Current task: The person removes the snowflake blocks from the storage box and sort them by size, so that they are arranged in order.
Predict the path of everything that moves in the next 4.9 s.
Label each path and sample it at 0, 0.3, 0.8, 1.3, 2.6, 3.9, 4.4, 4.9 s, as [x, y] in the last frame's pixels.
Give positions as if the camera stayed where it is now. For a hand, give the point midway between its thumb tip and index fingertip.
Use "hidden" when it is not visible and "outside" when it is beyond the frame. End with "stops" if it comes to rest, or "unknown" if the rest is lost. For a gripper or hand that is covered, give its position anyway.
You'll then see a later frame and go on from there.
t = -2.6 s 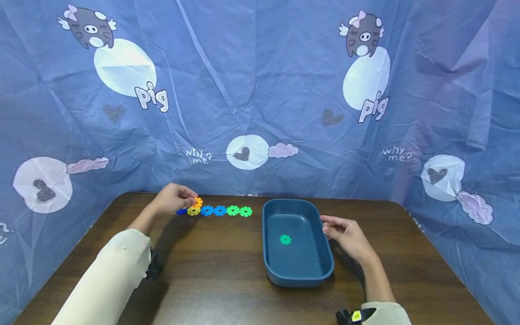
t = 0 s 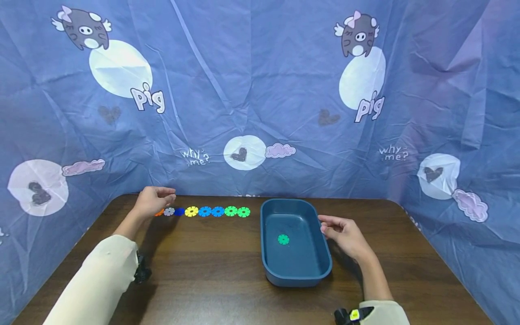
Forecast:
small dark green snowflake block: [284, 239] [284, 239] [284, 239] [284, 239] [285, 241] [295, 240] [298, 236] [287, 219]
left hand: [178, 194] [197, 191] [228, 195] [253, 203] [284, 236] [293, 238] [296, 229] [282, 214]

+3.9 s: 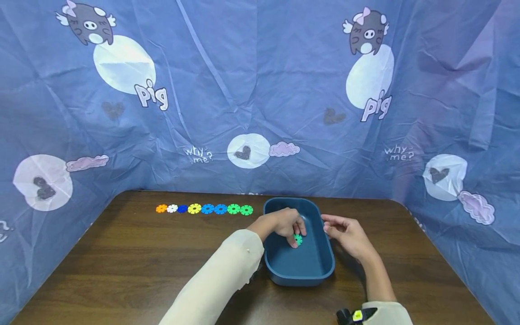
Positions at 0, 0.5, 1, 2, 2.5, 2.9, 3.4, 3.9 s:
small dark green snowflake block: [297, 239] [301, 235] [291, 219] [197, 197] [151, 203] [150, 207] stops
left hand: [296, 238] [299, 228] [285, 213] [196, 194] [152, 200] stops

